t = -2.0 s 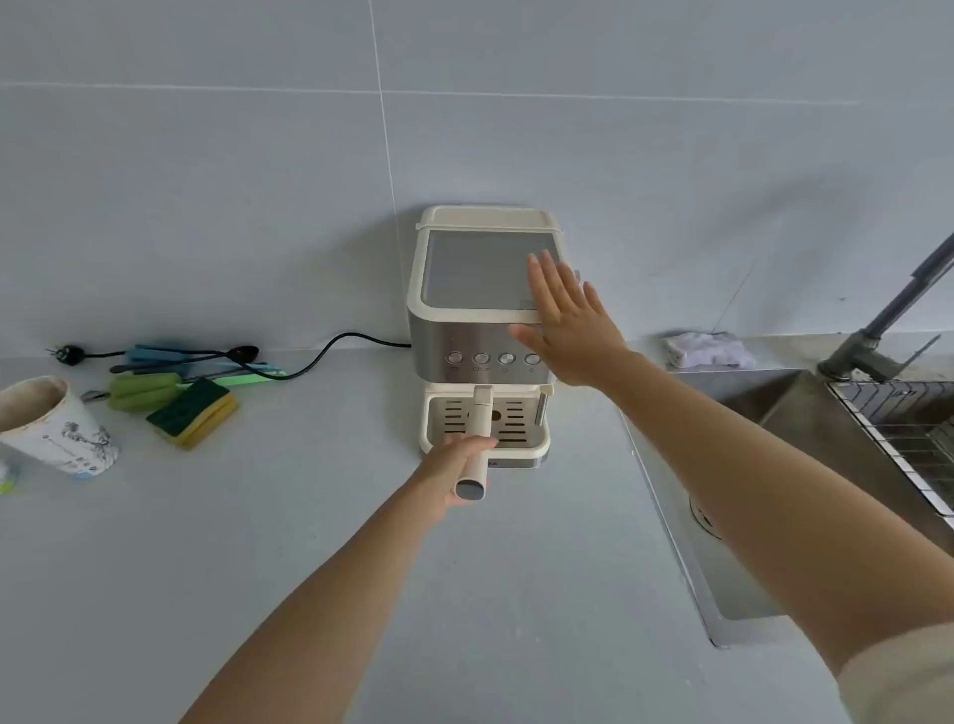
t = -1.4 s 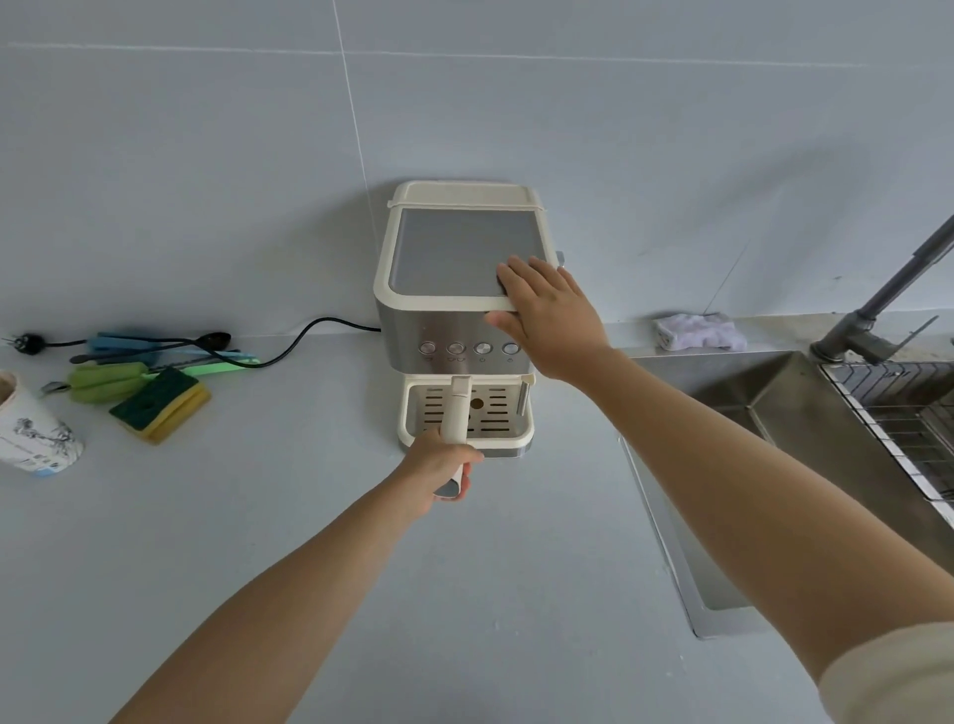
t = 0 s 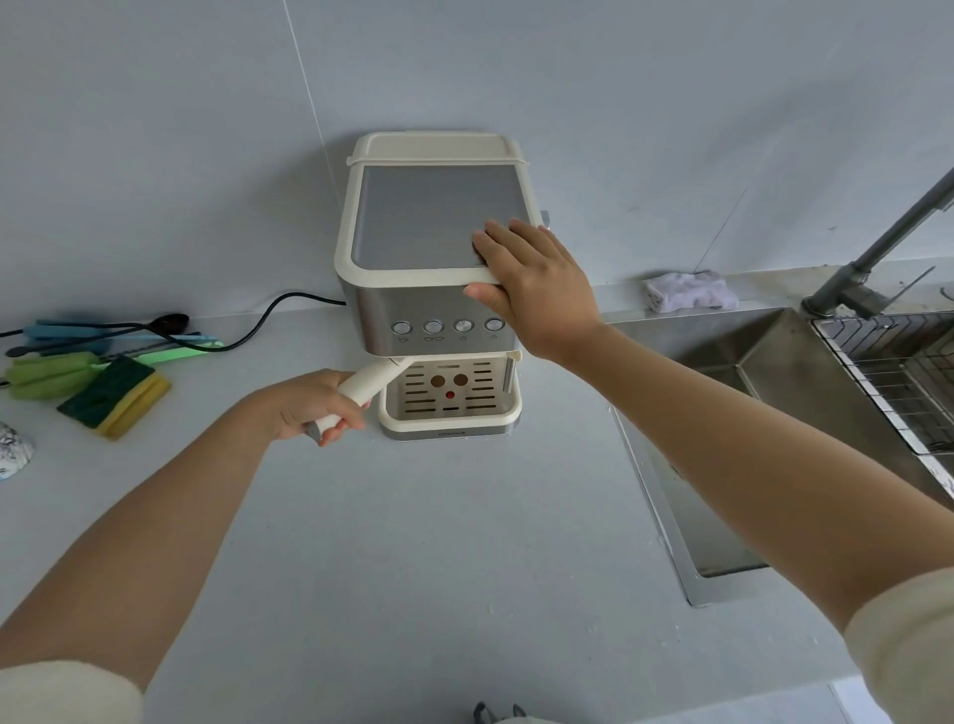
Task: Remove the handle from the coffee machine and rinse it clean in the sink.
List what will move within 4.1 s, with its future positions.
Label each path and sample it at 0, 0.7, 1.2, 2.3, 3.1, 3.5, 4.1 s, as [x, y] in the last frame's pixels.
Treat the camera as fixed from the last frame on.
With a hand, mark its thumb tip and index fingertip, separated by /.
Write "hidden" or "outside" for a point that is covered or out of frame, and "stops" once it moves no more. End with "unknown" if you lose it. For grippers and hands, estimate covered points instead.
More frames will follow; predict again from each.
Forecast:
cream-handled metal portafilter: [376, 376] [375, 378] [359, 369] [478, 504] [804, 449] [806, 368] [813, 343]
left hand: [362, 429]/[363, 409] [366, 426]/[374, 410] [339, 409]/[353, 397] [472, 580]/[461, 559] [801, 521]/[791, 511] [808, 426]/[798, 414] [827, 390]/[822, 381]
right hand: [467, 270]/[484, 236] [463, 281]/[479, 237] [466, 286]/[485, 249] [509, 292]/[528, 226] outside [949, 340]/outside [928, 253]/[890, 281]

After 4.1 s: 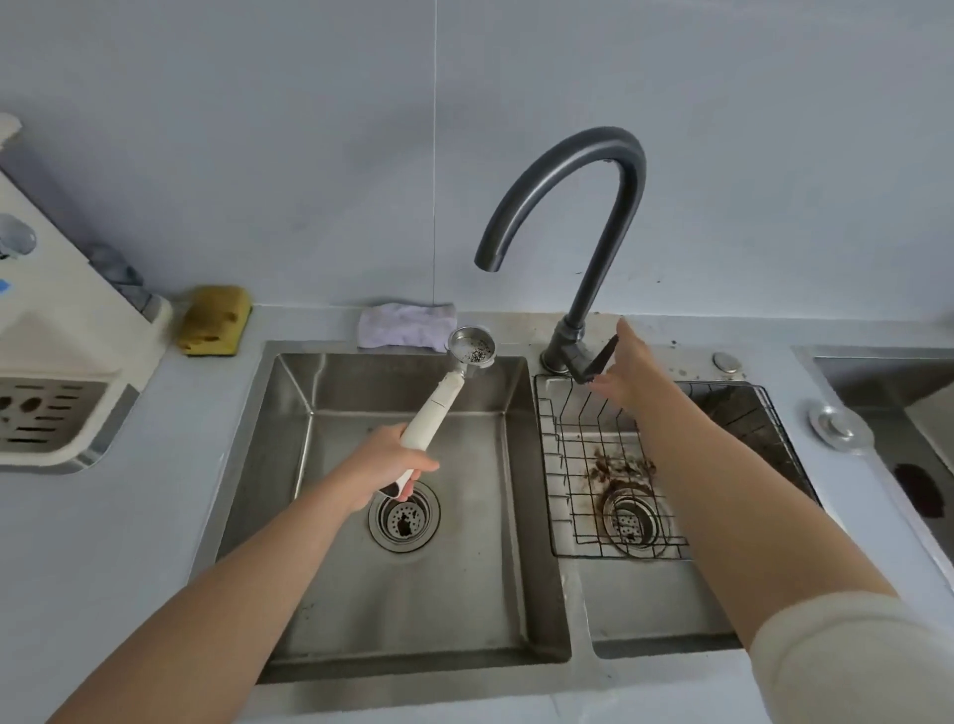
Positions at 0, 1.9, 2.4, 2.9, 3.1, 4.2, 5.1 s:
cream-handled metal portafilter: [435, 408] [440, 418] [436, 428] [447, 439] [444, 442] [465, 409] [434, 409]
left hand: [434, 468]/[426, 456] [435, 486]/[423, 475] [434, 501]/[420, 488] [445, 510]/[436, 497] [444, 514]/[445, 497] [462, 482]/[465, 459] [427, 477]/[422, 452]

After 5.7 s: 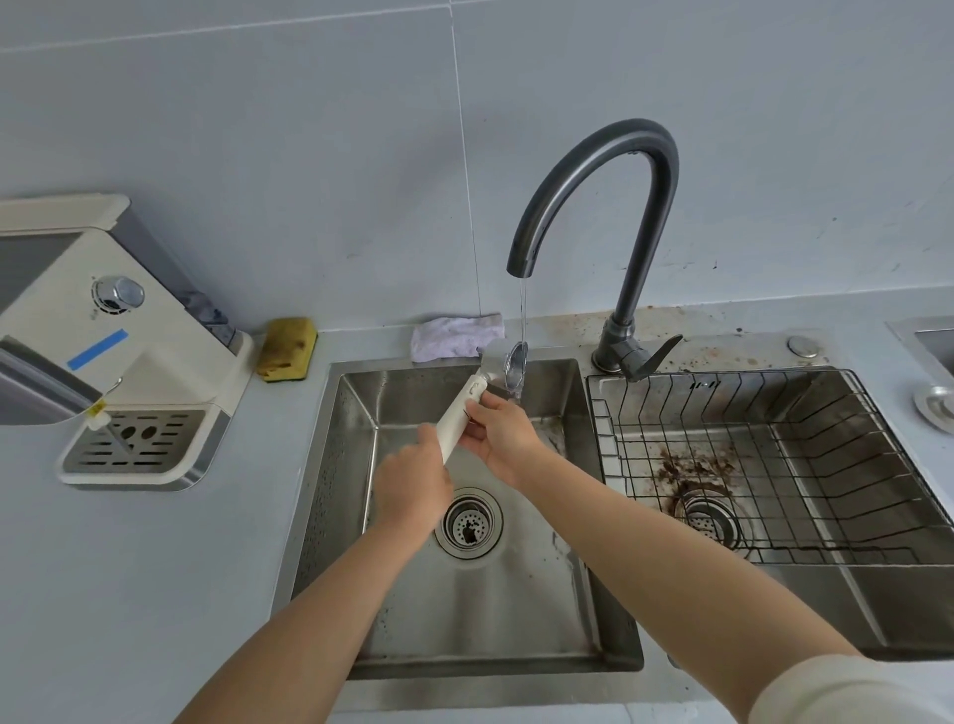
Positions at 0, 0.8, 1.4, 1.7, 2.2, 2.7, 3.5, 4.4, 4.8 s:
cream-handled metal portafilter: [464, 406] [472, 421] [494, 443] [506, 438] [518, 413] [509, 405] [483, 407] [488, 417] [500, 426]
left hand: [436, 455]/[426, 434] [463, 482]/[445, 463] [499, 503]/[494, 493] [512, 503]/[504, 495] [531, 481]/[532, 464] [515, 467]/[516, 438] [469, 464]/[456, 448] [500, 484]/[501, 470] [500, 493]/[515, 485]
right hand: [462, 407]/[452, 396] [467, 421]/[464, 417] [485, 430]/[492, 428] [497, 425]/[512, 406] [509, 402]/[525, 383] [501, 396]/[509, 380] [476, 403]/[474, 392] [490, 398]/[494, 398] [494, 403]/[500, 397]

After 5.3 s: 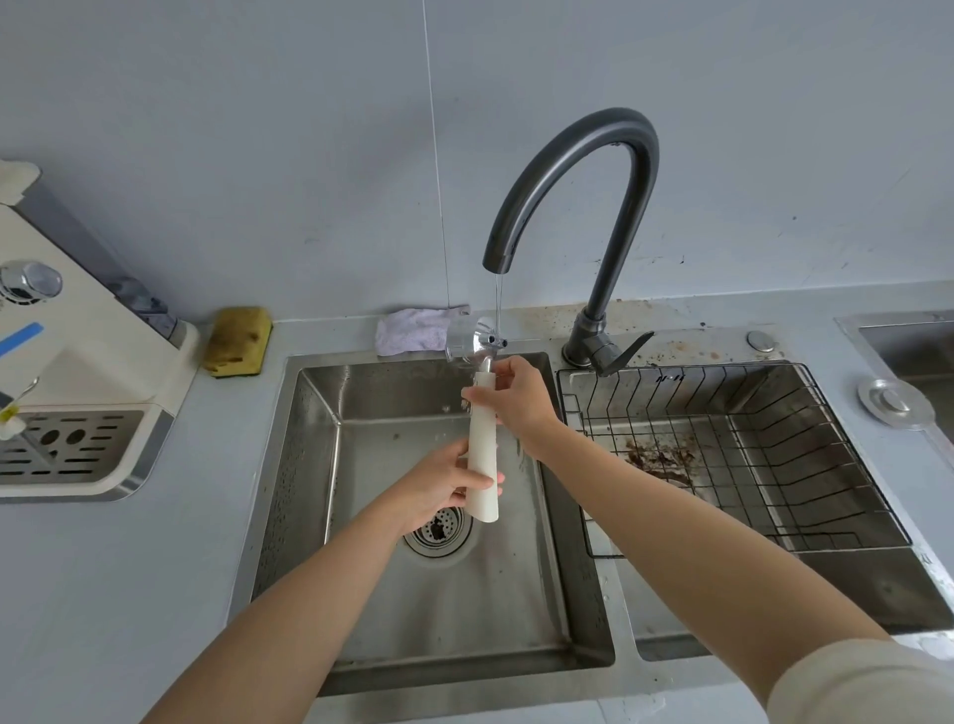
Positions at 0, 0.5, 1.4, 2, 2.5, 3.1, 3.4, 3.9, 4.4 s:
cream-handled metal portafilter: [483, 411] [489, 382] [496, 310] [500, 272] [504, 291] [493, 340] [485, 375] [478, 418] [476, 443]
left hand: [493, 484]/[501, 448] [507, 452]/[511, 419] [507, 372]/[523, 347] [507, 307]/[528, 309] [526, 350]/[525, 335] [510, 395]/[514, 380] [507, 433]/[504, 417] [488, 484]/[490, 474] [478, 507]/[478, 504]
right hand: [459, 391]/[483, 374] [466, 360]/[491, 342] [491, 281]/[493, 271] [505, 240]/[495, 224] [504, 246]/[487, 247] [488, 304]/[484, 302] [478, 333]/[472, 334] [471, 385]/[461, 387] [470, 413]/[473, 428]

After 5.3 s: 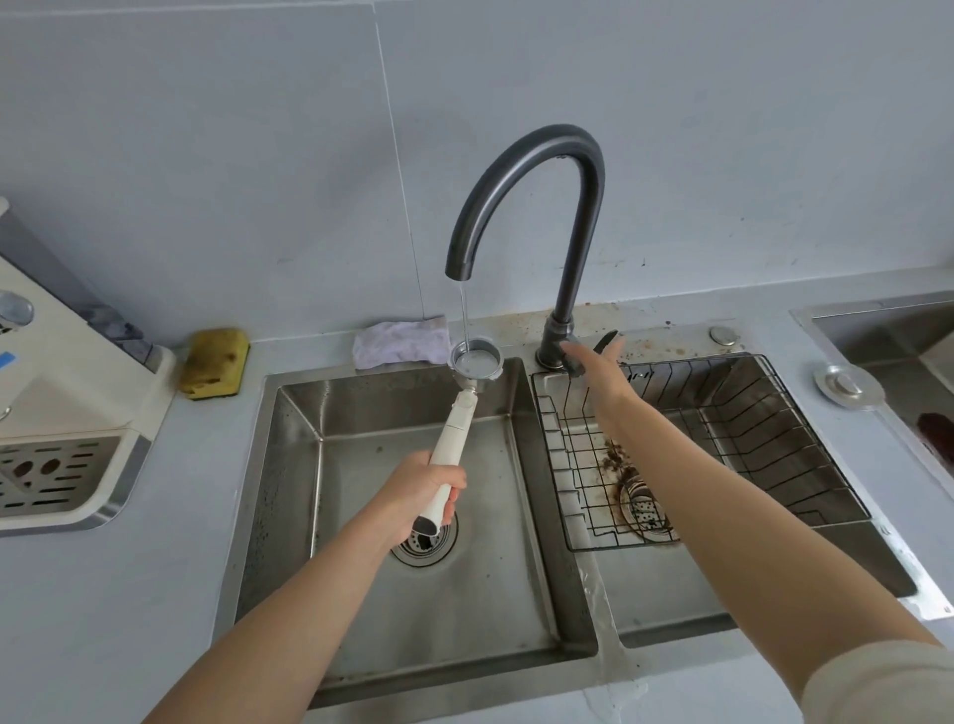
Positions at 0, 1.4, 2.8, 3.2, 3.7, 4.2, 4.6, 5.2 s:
cream-handled metal portafilter: [458, 424] [452, 430] [371, 431] [374, 434] [383, 449] [383, 454] [381, 460] [360, 477]
left hand: [460, 486]/[459, 478] [460, 488]/[457, 481] [345, 481]/[332, 459] [355, 488]/[331, 472] [360, 495]/[342, 475] [364, 495]/[345, 473] [377, 515]/[358, 493] [364, 526]/[369, 527]
right hand: [559, 343]/[619, 340] [460, 410]/[492, 402] [360, 430]/[356, 428] [365, 423]/[358, 423] [377, 440]/[366, 438] [380, 443]/[366, 443] [366, 458]/[363, 462] [333, 457]/[370, 456]

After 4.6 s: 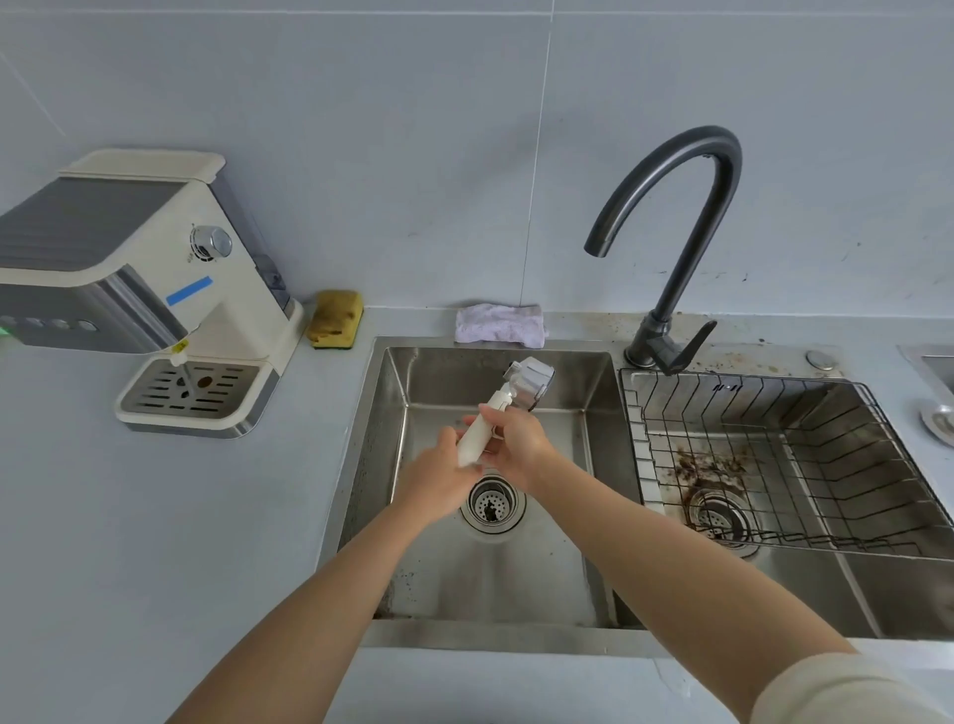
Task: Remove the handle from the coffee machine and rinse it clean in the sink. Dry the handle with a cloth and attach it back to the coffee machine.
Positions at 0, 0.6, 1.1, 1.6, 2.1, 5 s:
cream-handled metal portafilter: [490, 413] [465, 428] [423, 389] [417, 380] [421, 384] [454, 360]
pale lavender cloth: [499, 325] [499, 325] [499, 325] [499, 325] [494, 330] [480, 376]
left hand: [482, 460]/[464, 441] [469, 468]/[473, 470] [429, 425]/[429, 425] [423, 410]/[420, 410] [434, 409]/[427, 413] [453, 363]/[472, 403]
right hand: [477, 410]/[475, 412] [443, 408]/[470, 415] [455, 354]/[463, 364] [476, 335]/[466, 310] [480, 348]/[464, 318] [457, 321]/[440, 339]

